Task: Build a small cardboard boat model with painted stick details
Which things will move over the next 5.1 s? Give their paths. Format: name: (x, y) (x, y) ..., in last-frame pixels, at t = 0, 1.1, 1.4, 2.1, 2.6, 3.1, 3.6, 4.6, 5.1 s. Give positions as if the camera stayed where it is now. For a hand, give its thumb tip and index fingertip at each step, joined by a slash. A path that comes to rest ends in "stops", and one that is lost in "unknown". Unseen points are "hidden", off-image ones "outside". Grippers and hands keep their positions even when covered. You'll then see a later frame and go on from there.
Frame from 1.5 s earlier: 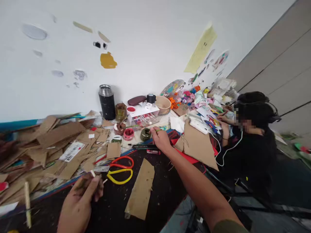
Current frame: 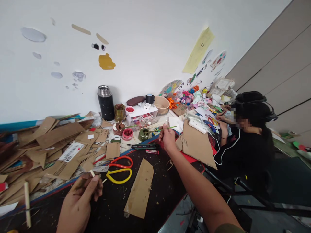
thin green paintbrush: (162, 130) (146, 134) (122, 143) (119, 145) (117, 147) stops
left hand: (100, 174)/(99, 185) (97, 173)/(96, 180) (96, 172)/(94, 181) (98, 172)/(98, 180) stops
right hand: (163, 122)/(160, 129) (148, 124)/(144, 135) (124, 135)/(121, 147) (122, 137)/(119, 148) stops

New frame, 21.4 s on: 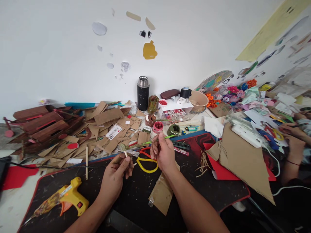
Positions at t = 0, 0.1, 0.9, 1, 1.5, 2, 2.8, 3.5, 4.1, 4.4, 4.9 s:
thin green paintbrush: (151, 141) (151, 141) (152, 141) (152, 140) (153, 140) (153, 141) (154, 141) (155, 142) stops
right hand: (160, 132)/(154, 143) (160, 132)/(154, 143) (162, 133)/(154, 142) (162, 132)/(154, 141) (163, 132)/(156, 142) (164, 132)/(157, 142) (166, 132)/(157, 142) stops

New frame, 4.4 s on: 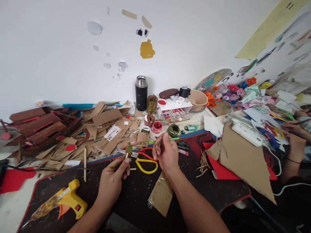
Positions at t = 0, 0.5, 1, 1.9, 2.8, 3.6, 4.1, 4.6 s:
left hand: (129, 158)/(129, 166) (129, 158)/(130, 164) (129, 158)/(130, 160) (129, 157)/(127, 160) stops

